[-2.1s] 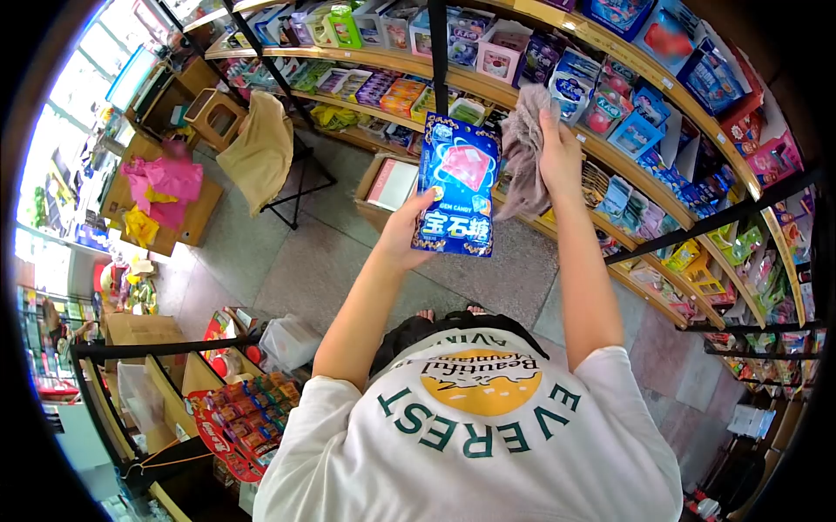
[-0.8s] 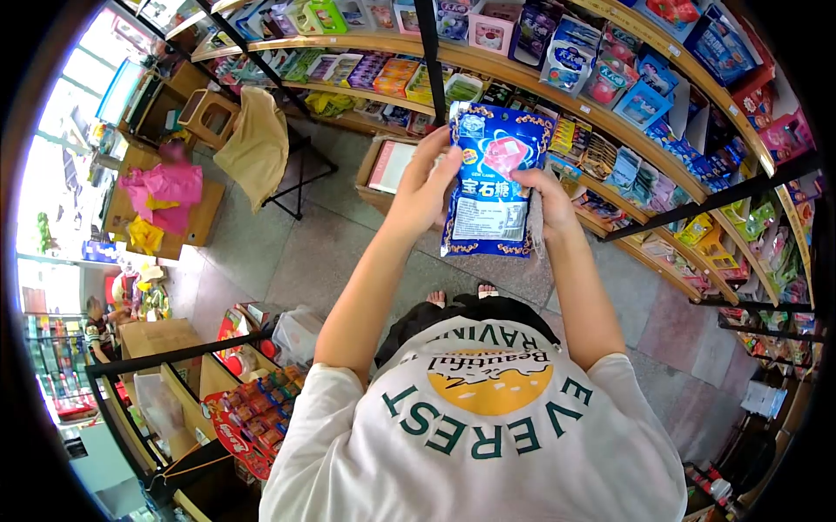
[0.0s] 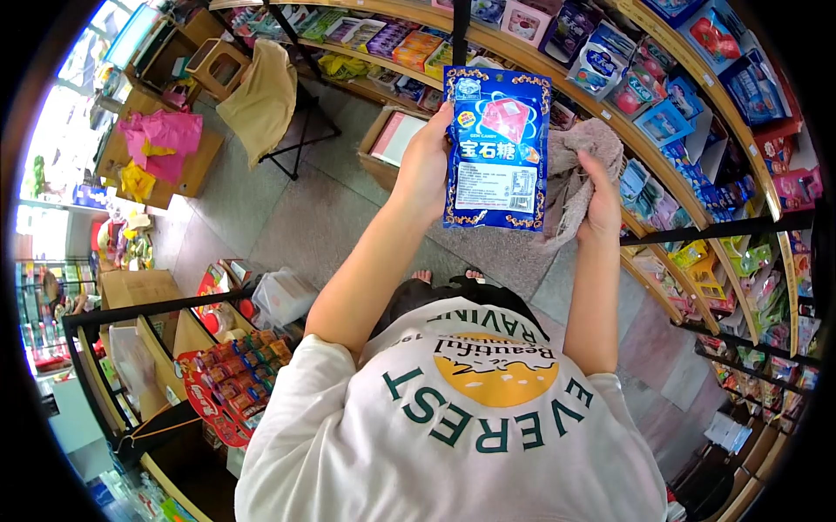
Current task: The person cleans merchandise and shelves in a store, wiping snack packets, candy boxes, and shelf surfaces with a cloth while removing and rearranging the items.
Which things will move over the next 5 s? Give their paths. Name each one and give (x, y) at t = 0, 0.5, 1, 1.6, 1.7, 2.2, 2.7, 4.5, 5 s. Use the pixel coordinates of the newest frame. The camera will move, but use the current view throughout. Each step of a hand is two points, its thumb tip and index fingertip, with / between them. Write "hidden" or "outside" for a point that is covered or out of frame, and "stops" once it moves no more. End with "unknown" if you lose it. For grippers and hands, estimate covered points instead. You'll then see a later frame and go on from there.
grey cleaning cloth: (575, 172) (581, 169) (615, 160) (684, 163) (706, 164) (763, 218) (760, 239) hidden (716, 303)
blue gem candy packet: (496, 149) (496, 152) (504, 147) (620, 136) (646, 118) hidden hidden hidden hidden
left hand: (448, 105)/(481, 105) (451, 108)/(482, 111) (462, 98)/(495, 105) (598, 146)/(599, 119) (627, 118)/(625, 82) unknown
right hand: (583, 153)/(574, 138) (589, 153)/(594, 134) (578, 162)/(608, 139) (641, 166)/(670, 136) (665, 153)/(692, 139) (764, 212)/(770, 207) (766, 240)/(776, 238) unknown

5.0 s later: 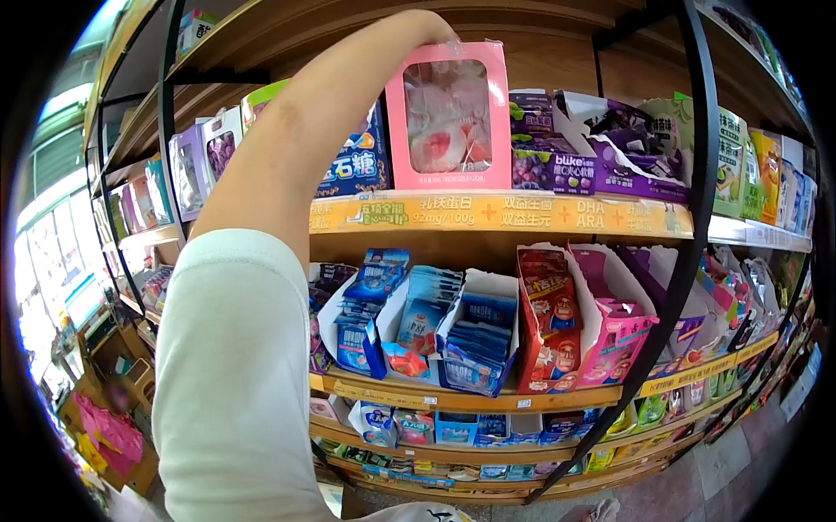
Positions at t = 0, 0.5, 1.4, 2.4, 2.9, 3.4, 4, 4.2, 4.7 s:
grey cleaning cloth: (604, 512) (595, 505) outside outside outside outside outside outside outside
pink peach candy packet: (447, 128) (486, 63) outside outside outside outside outside outside outside
left hand: (449, 70)/(446, 73) outside (275, 513)/(289, 505) outside outside outside outside outside outside
right hand: (588, 516)/(594, 510) (575, 504)/(598, 482) outside outside outside outside outside outside outside

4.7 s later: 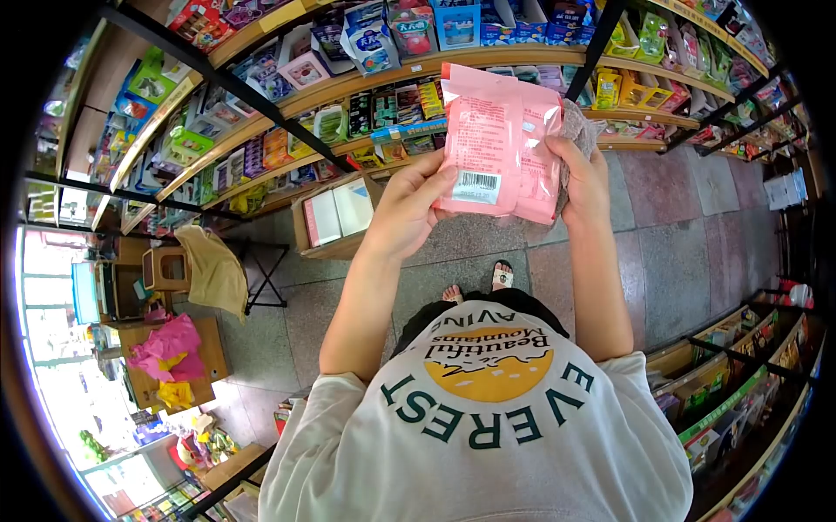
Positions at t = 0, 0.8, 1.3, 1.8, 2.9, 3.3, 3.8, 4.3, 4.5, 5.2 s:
grey cleaning cloth: (576, 134) (583, 130) (582, 131) (534, 193) (615, 65) (617, 64) (559, 48) (344, 237) (282, 298) (169, 332)
pink peach candy packet: (502, 144) (508, 141) (506, 144) (476, 133) (583, 13) (583, 15) outside (300, 227) (261, 309) (151, 330)
pink windowed display box: hidden hidden hidden hidden hidden hidden hidden (219, 389) (205, 426) (159, 409)
bunch of pink candy packets: hidden hidden hidden hidden hidden hidden hidden (182, 382) (189, 419) (162, 405)
left hand: (450, 168)/(466, 152) (459, 166)/(478, 156) (456, 171)/(475, 159) (422, 160)/(435, 143) unknown
right hand: (553, 139)/(553, 121) (560, 135)/(557, 118) (558, 138)/(557, 120) (506, 164)/(512, 132) (602, 40)/(600, 22) (602, 39)/(599, 22) (528, 18)/(519, 5) (313, 235)/(309, 205) (272, 315)/(267, 289) (152, 330)/(151, 318)

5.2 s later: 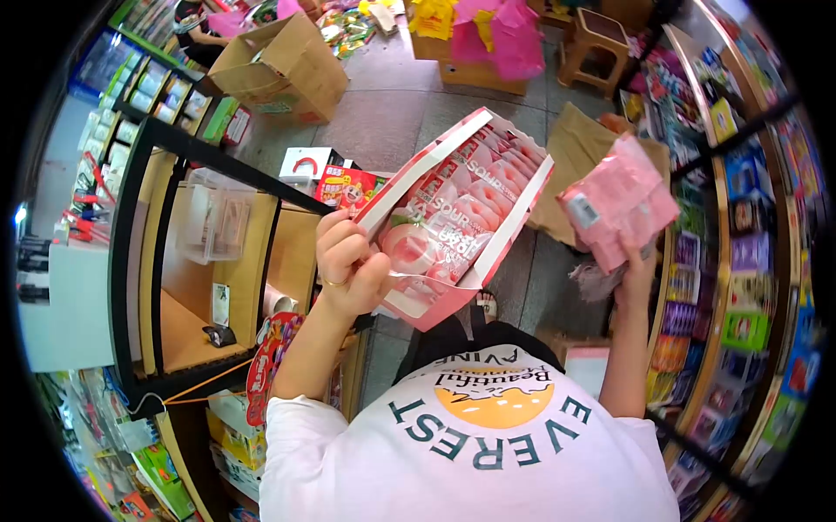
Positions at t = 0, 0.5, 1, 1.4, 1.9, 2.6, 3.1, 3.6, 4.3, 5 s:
grey cleaning cloth: (598, 278) outside outside outside outside outside outside outside outside outside
pink peach candy packet: (618, 204) outside outside hidden hidden hidden hidden hidden hidden hidden
pink windowed display box: (451, 219) outside outside outside outside outside outside outside outside outside
bunch of pink candy packets: (457, 209) (390, 24) outside outside outside outside (336, 18) stops
left hand: (396, 255)/(383, 261) (366, 41)/(362, 39) outside outside outside outside outside outside outside outside
right hand: (623, 235)/(637, 215) outside outside outside outside outside outside outside outside outside

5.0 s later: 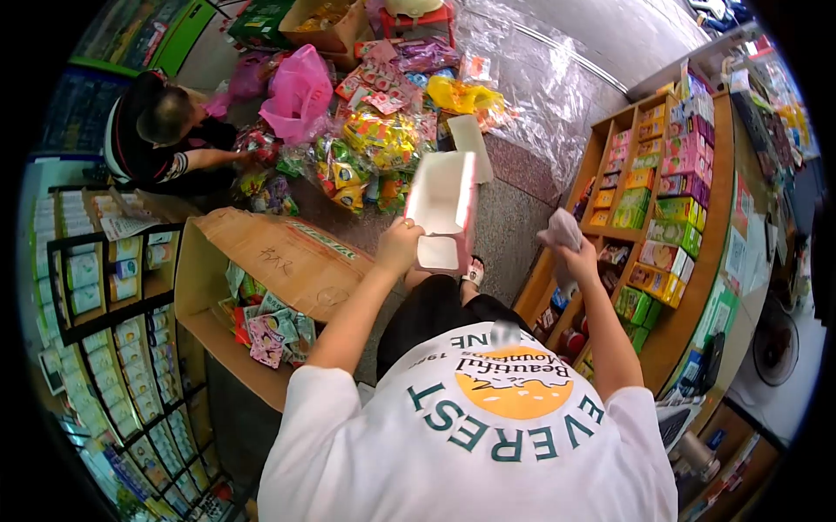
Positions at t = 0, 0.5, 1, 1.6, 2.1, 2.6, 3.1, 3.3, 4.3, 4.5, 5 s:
grey cleaning cloth: (563, 239) (557, 364) (524, 420) (480, 484) (458, 509) outside outside outside outside outside outside
pink windowed display box: (441, 211) (380, 211) (384, 258) (412, 357) hidden hidden hidden hidden hidden hidden hidden
left hand: (417, 237)/(422, 235) (386, 229)/(390, 227) (411, 275)/(409, 264) (504, 427)/(504, 414) (524, 486)/(529, 481) outside/(548, 519) unknown
right hand: (560, 246)/(563, 233) (546, 373)/(559, 365) (511, 427)/(522, 423) (452, 488)/(458, 488) (457, 510)/(453, 510) outside outside outside outside outside outside

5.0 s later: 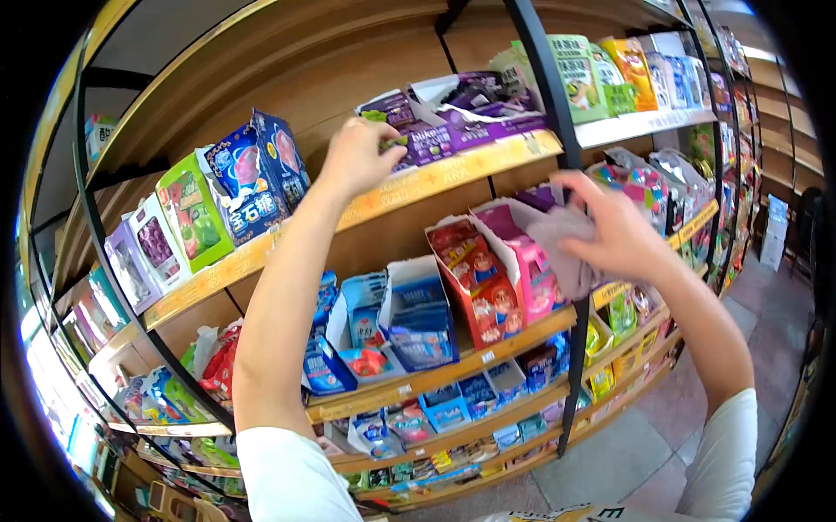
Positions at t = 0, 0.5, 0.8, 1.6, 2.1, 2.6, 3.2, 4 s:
grey cleaning cloth: (568, 245) (491, 178) (501, 180) (546, 155) (561, 242) (586, 336) (623, 443) (571, 479)
purple grape candy pouch: (388, 115) (390, 117) (386, 117) (384, 123) (350, 54) (486, 253) (582, 438) (518, 445)
left hand: (395, 148)/(389, 138) (421, 129)/(396, 126) (424, 126)/(396, 125) (376, 124)/(368, 122) (341, 14)/(336, 20) (604, 360)/(597, 352) (563, 419)/(566, 417) (503, 461)/(515, 442)
right hand: (572, 241)/(562, 184) (462, 161)/(433, 129) (460, 158)/(442, 130) (463, 160)/(452, 121) (581, 187)/(560, 192) (597, 331)/(578, 320) (615, 431)/(586, 414) (573, 483)/(556, 469)

